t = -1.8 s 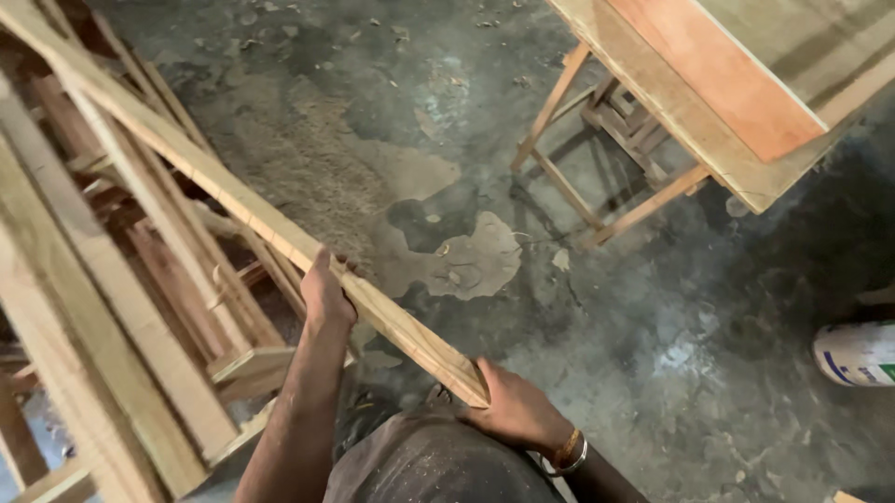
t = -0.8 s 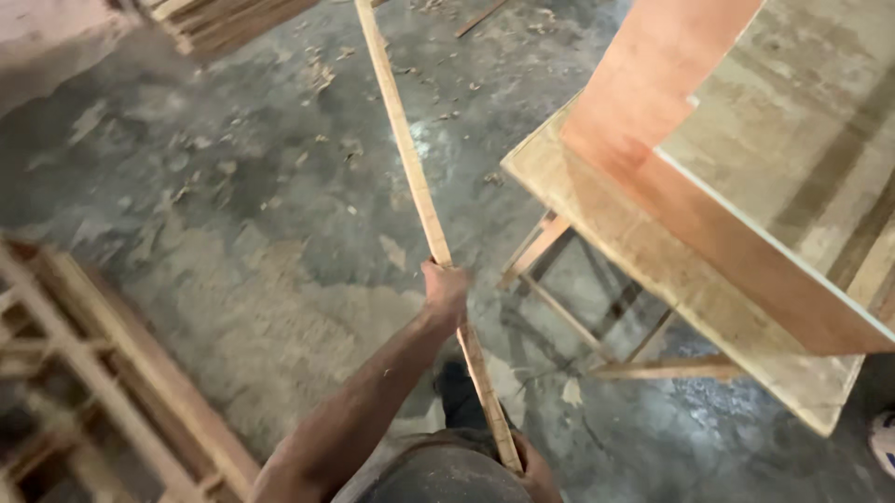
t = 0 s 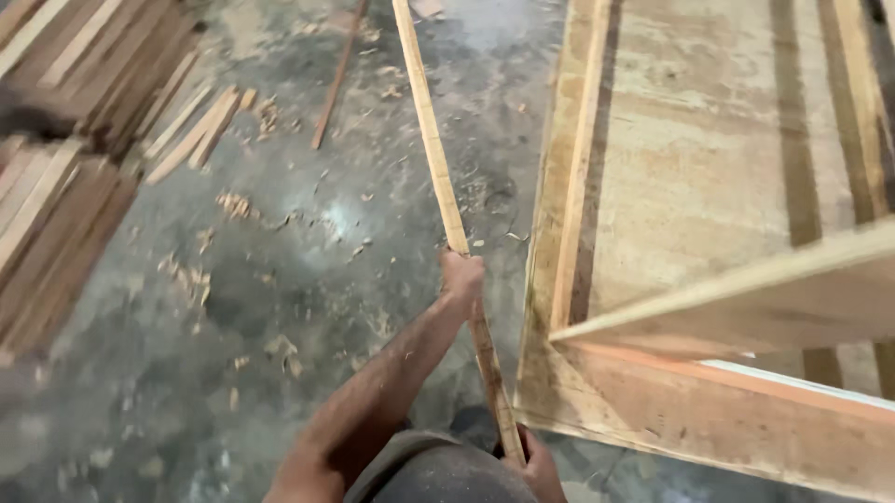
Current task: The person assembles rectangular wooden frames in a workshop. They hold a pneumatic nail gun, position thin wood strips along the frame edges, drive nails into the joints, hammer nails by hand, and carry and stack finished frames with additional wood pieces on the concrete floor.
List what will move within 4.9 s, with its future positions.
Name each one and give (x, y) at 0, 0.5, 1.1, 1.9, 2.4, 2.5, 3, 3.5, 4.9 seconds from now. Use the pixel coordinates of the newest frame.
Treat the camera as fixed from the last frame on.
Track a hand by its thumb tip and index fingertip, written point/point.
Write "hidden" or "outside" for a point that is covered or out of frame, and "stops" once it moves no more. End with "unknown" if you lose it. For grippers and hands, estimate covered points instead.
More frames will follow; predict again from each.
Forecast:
long thin wood strip: (452, 221) (546, 133) (580, 112) (600, 108) (593, 120) (595, 124) (597, 142) (597, 141) (596, 190)
left hand: (478, 256)/(466, 244) (556, 182)/(553, 179) (562, 207)/(569, 200) (619, 195)/(586, 176) (603, 197)/(580, 173) (599, 190)/(586, 169) (547, 361)/(567, 354) (567, 366)/(573, 357) (509, 432)/(516, 434)
right hand: (495, 446)/(501, 415) (490, 326)/(509, 323) (534, 320)/(545, 330) (574, 319)/(589, 321) (551, 316)/(577, 320) (553, 314)/(576, 319) (530, 353)/(531, 366) (555, 351)/(552, 360) (495, 435)/(504, 441)

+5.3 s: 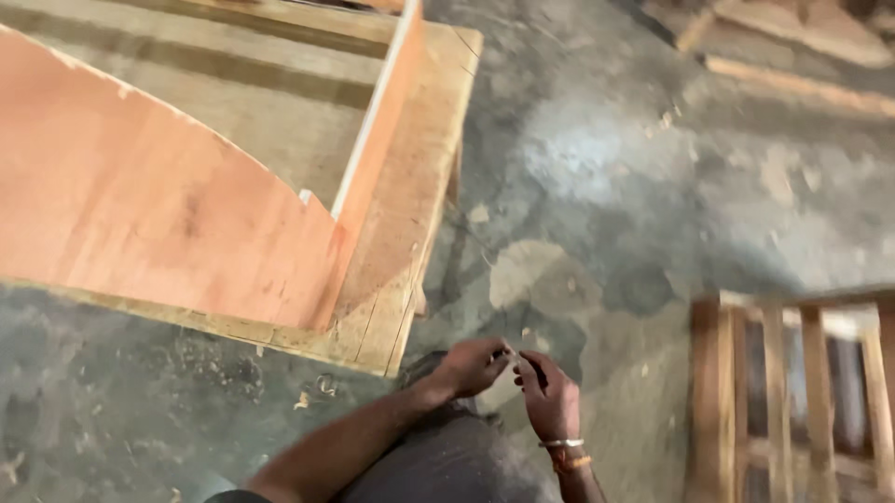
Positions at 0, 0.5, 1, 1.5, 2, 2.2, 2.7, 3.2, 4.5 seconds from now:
thin blue air hose: hidden hidden hidden (111, 48) (111, 48) (111, 48) (111, 48) (111, 48) outside
left hand: (509, 356)/(510, 351) (541, 180)/(539, 182) outside outside outside outside outside outside outside
right hand: (524, 362)/(523, 353) (557, 158)/(550, 159) outside outside outside outside outside outside outside

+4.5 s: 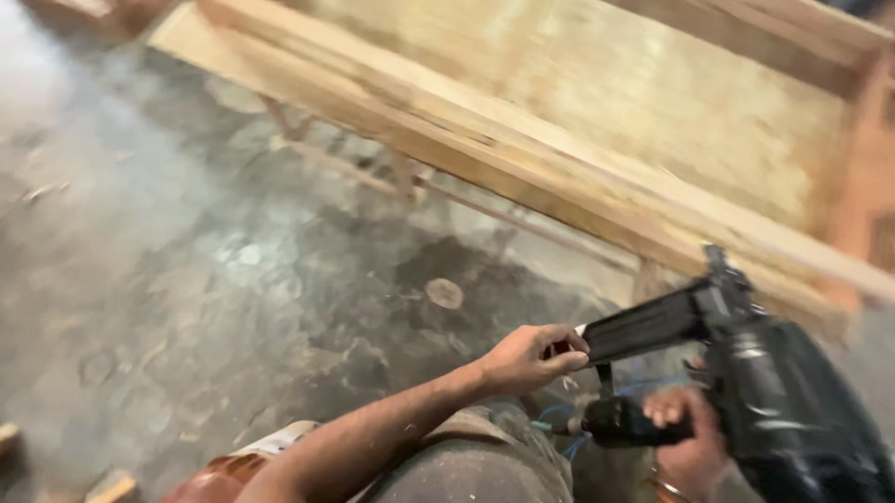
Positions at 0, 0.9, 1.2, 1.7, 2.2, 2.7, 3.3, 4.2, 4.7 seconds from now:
black pneumatic nail gun: (748, 377) (196, 31) outside outside outside outside outside outside outside
thin blue air hose: (559, 419) hidden hidden hidden hidden hidden outside outside outside
left hand: (578, 359)/(580, 351) (163, 80)/(176, 86) (61, 5)/(75, 13) outside outside outside outside outside outside
right hand: (701, 398)/(679, 419) (204, 72)/(209, 73) (98, 6)/(103, 8) outside outside outside outside outside outside

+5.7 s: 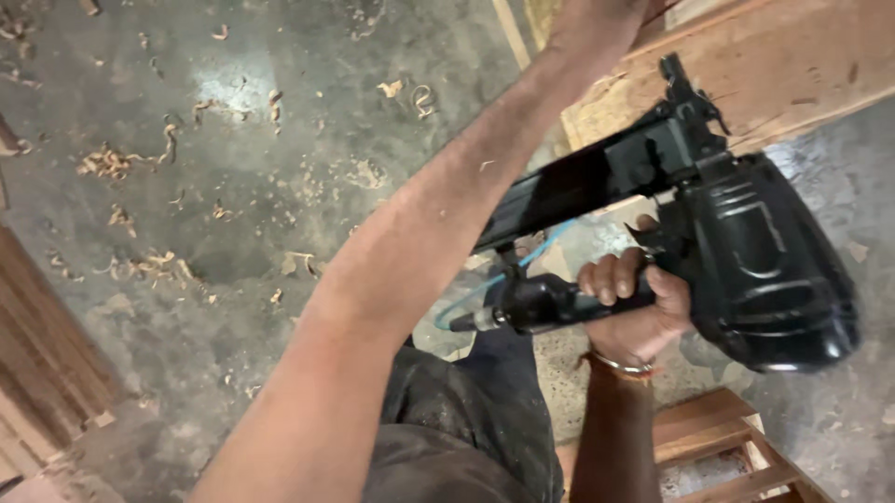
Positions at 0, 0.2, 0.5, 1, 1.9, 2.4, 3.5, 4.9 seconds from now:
black pneumatic nail gun: (706, 238) (710, 223) (708, 220) (705, 208) (708, 205) (711, 207) (715, 208) (804, 346)
thin blue air hose: (496, 277) (500, 264) (502, 262) (530, 235) (534, 226) (537, 227) (537, 226) (581, 354)
left hand: outside/(660, 7) outside/(645, 25) outside/(652, 27) unknown
right hand: (659, 276)/(641, 224) (663, 263)/(645, 211) (661, 258)/(642, 206) (652, 246)/(636, 204) (649, 245)/(640, 194) (648, 245)/(641, 191) (656, 244)/(644, 196) (732, 354)/(734, 300)

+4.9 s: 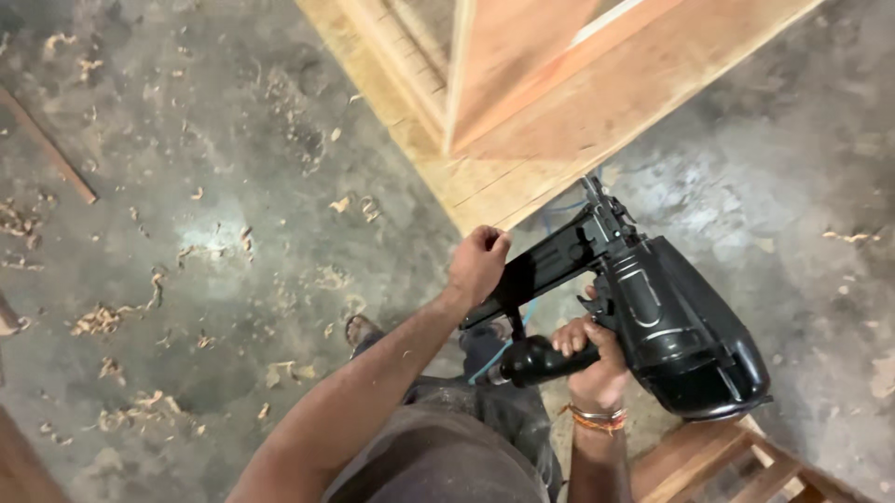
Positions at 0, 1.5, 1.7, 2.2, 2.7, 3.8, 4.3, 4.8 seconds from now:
black pneumatic nail gun: (636, 307) outside outside outside outside outside outside outside
thin blue air hose: (492, 361) outside outside outside outside outside outside outside
left hand: (507, 234)/(502, 239) outside outside outside outside outside outside outside
right hand: (593, 327)/(586, 290) outside outside outside outside outside outside outside

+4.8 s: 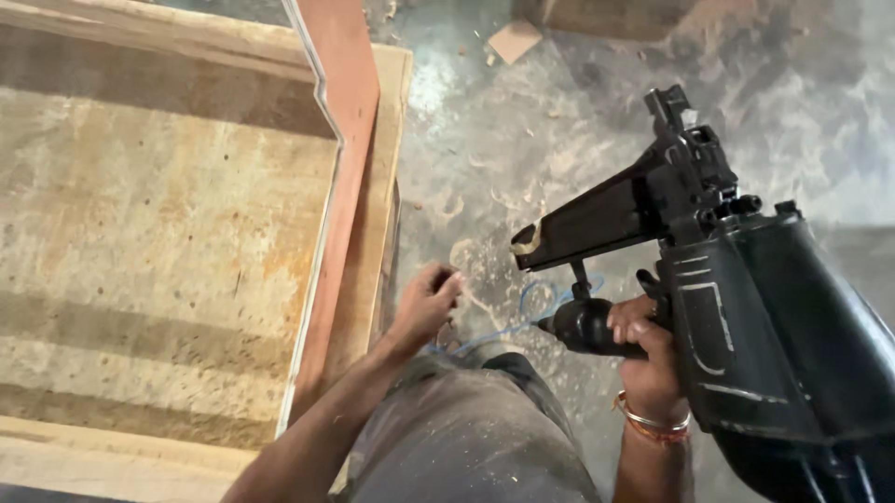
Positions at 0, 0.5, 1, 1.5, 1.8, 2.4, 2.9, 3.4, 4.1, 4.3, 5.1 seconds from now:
long thin wood strip: (161, 42) hidden hidden hidden outside outside outside outside outside outside outside
black pneumatic nail gun: (720, 286) (711, 59) (613, 37) (513, 125) (488, 131) (488, 139) (488, 135) stops
thin blue air hose: (531, 307) (599, 209) (570, 166) (395, 267) (388, 245) (391, 230) (398, 207) (407, 206) (413, 198) (415, 189) (420, 187)
left hand: (457, 283)/(457, 289) (452, 235)/(457, 242) (446, 149)/(452, 160) (229, 121)/(247, 138) (333, 81)/(347, 115) (331, 88)/(341, 105) (315, 46)/(360, 78) (322, 44)/(361, 73) (334, 45)/(371, 74) (338, 44)/(375, 75) (341, 64)/(353, 105)
right hand: (641, 325)/(634, 333) (667, 122)/(662, 133) (582, 83)/(572, 80) (504, 150)/(509, 167) (483, 151)/(491, 171) (482, 161)/(489, 174) (487, 156)/(458, 157) (489, 157)/(461, 159) (484, 152)/(458, 155) stops

